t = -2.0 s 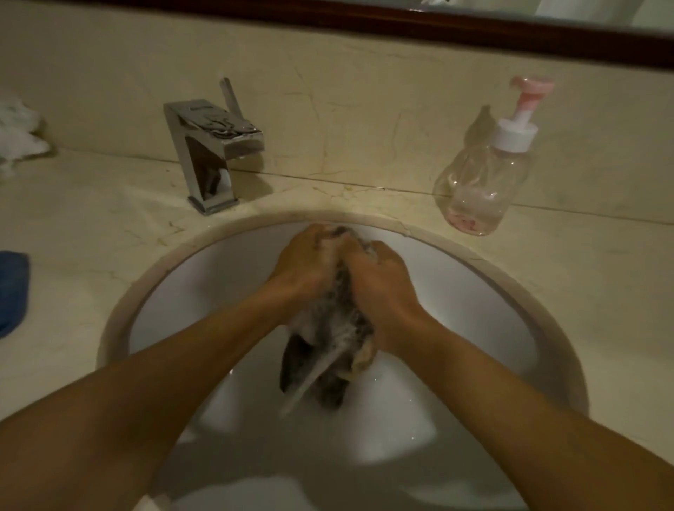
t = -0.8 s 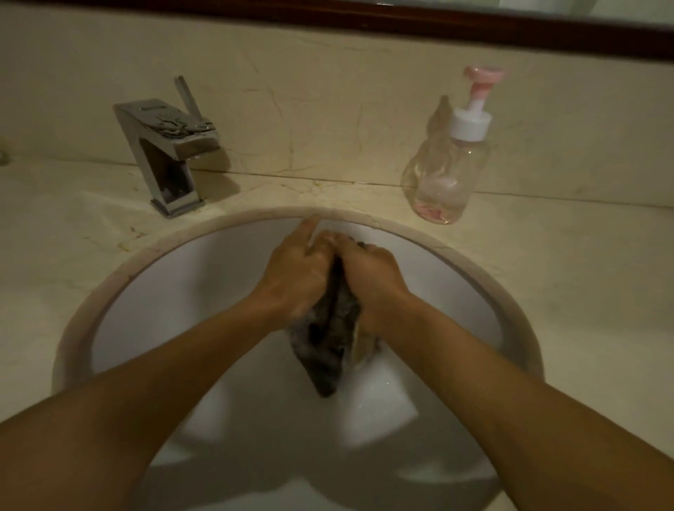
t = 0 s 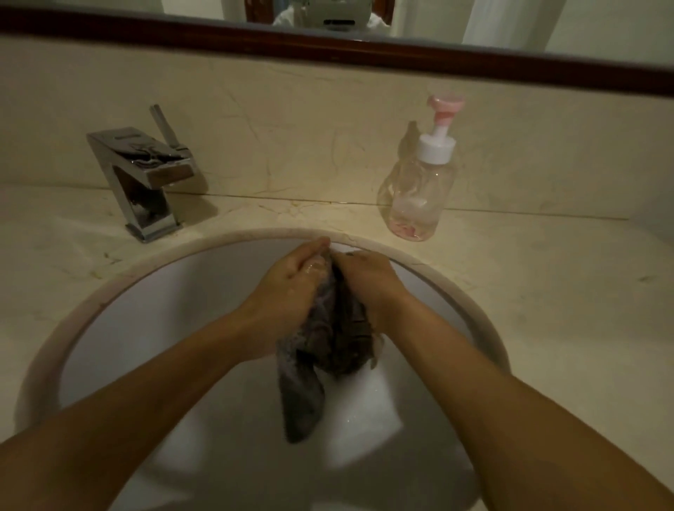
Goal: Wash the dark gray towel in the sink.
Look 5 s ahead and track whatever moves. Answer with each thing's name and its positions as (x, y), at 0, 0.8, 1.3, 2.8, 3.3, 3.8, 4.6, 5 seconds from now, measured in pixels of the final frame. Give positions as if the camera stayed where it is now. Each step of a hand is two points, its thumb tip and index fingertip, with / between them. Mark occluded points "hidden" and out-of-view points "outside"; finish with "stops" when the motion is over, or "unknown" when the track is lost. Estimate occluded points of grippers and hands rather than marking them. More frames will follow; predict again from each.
dark gray towel: (326, 337) (296, 328) (277, 317) (280, 333) (282, 337) (298, 336) (278, 349) (238, 328)
left hand: (322, 257)/(331, 239) (282, 327)/(274, 309) (278, 251)/(289, 264) (282, 267)/(276, 267) unknown
right hand: (321, 248)/(318, 264) (317, 335)/(316, 320) (275, 253)/(282, 258) (275, 261)/(275, 278) (283, 260)/(281, 266) (311, 255)/(299, 270) (308, 331)/(299, 320) (304, 355)/(319, 322)

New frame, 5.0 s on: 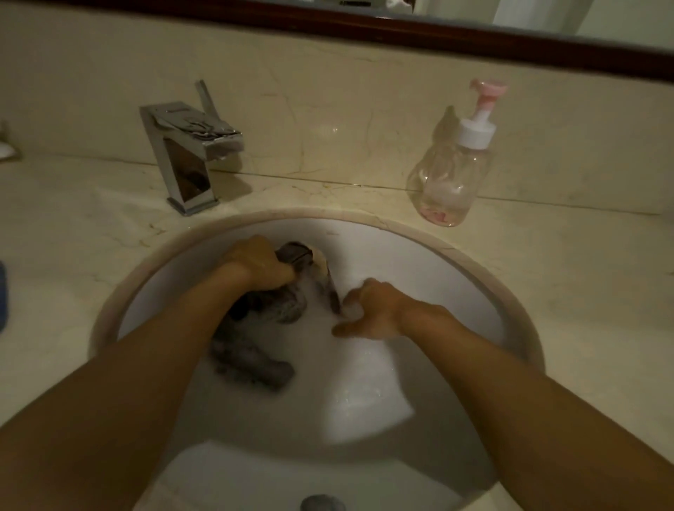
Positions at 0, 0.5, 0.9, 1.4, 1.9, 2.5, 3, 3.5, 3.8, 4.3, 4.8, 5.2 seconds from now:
dark gray towel: (269, 303) (266, 299) (267, 298) (269, 296) (286, 302) (337, 247) (346, 247) (360, 272) (344, 286) (351, 276) (346, 279) (347, 273)
left hand: (300, 268)/(277, 263) (311, 264)/(273, 248) (310, 261)/(275, 250) (311, 261)/(275, 253) (320, 294)/(315, 275) (335, 277)/(334, 240) (350, 261)/(348, 212) (367, 293)/(332, 216) (363, 332)/(350, 245) (345, 287)/(334, 259) (329, 303)/(333, 269) (349, 319)/(344, 242)
right hand: (332, 331)/(344, 302) (324, 341)/(330, 308) (322, 337)/(326, 300) (319, 329)/(324, 297) (318, 302)/(313, 254) (358, 243)/(358, 214) (323, 308)/(341, 228) (371, 288)/(377, 270) (357, 295)/(349, 253) (354, 312)/(361, 281) (361, 298)/(359, 272) (354, 289)/(360, 272)

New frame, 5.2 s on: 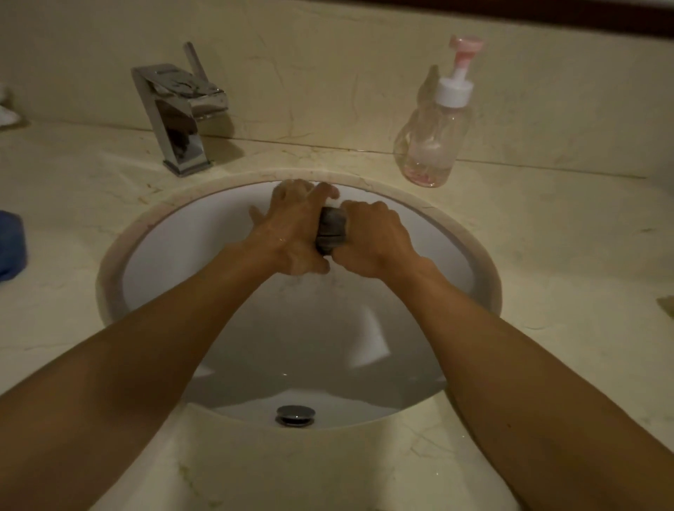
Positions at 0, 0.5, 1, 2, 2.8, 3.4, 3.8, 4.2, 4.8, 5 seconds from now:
dark gray towel: (331, 230) (328, 244) (330, 250) (320, 260) (244, 225) (156, 153) (156, 132) (153, 134) (254, 216) (307, 236)
chrome faucet lever: (196, 61) (196, 61) (196, 61) (196, 61) (196, 61) (191, 58) (195, 61) (211, 68) stops
left hand: (332, 272)/(329, 202) (320, 266)/(320, 242) (330, 267)/(328, 248) (307, 276)/(315, 261) (256, 259)/(234, 213) (154, 185)/(149, 143) (154, 154)/(150, 117) (154, 161)/(149, 119) (247, 250)/(243, 198) (303, 270)/(301, 221)
right hand: (337, 244)/(342, 228) (324, 276)/(326, 240) (326, 267)/(339, 268) (326, 288)/(336, 271) (277, 206)/(318, 170) (145, 48)/(182, 24) (133, 54)/(185, 44) (152, 59)/(208, 51) (261, 161)/(291, 136) (312, 288)/(305, 230)

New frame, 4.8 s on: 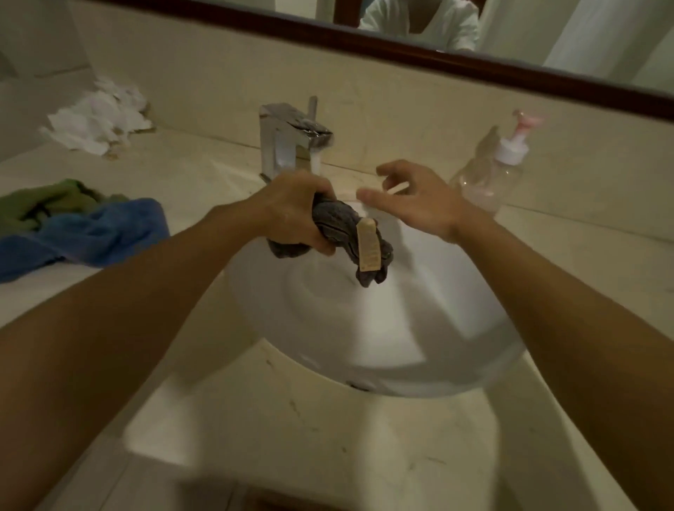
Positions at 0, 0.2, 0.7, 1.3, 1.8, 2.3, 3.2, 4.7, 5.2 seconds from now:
dark gray towel: (339, 230) (378, 251) (426, 253) (445, 238) stops
left hand: (331, 255)/(332, 214) (371, 277)/(373, 239) (398, 256)/(389, 206) (429, 333)/(423, 288) (368, 293)/(362, 266) (388, 283)/(372, 263) (326, 261)/(321, 253) (452, 338)/(450, 296) (343, 260)/(335, 254)
right hand: (358, 191)/(376, 171) (379, 292)/(375, 246) (422, 264)/(432, 255) (442, 249)/(457, 246) (436, 251)/(451, 247) (436, 251)/(451, 249) (441, 246)/(455, 242) stops

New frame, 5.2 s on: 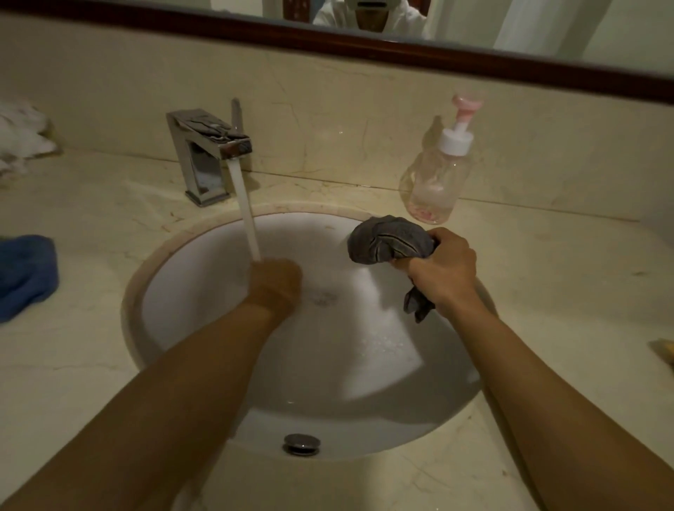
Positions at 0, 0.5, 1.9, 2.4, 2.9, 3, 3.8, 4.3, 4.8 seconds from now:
left hand: (294, 278)/(286, 272) (377, 328)/(367, 296) (383, 313)/(368, 288) (291, 283)/(271, 275) (420, 352)/(415, 323) (406, 340)/(406, 315) (430, 351)/(425, 316) (295, 284)/(290, 267) (398, 336)/(400, 304)

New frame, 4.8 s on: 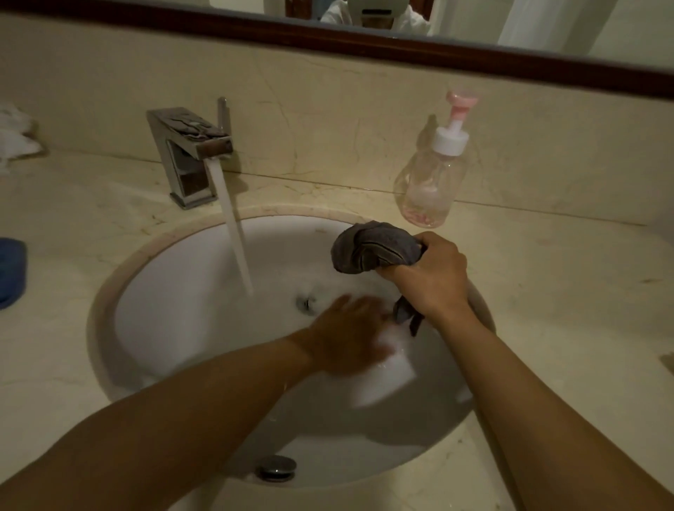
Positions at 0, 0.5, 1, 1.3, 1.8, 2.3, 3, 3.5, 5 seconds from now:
left hand: (391, 346)/(394, 311) (312, 313)/(299, 293) (351, 309)/(346, 282) (408, 361)/(395, 339) (288, 292)/(279, 286) (361, 328)/(361, 304) (418, 362)/(399, 337) (303, 289)/(290, 283) (282, 288)/(272, 288)

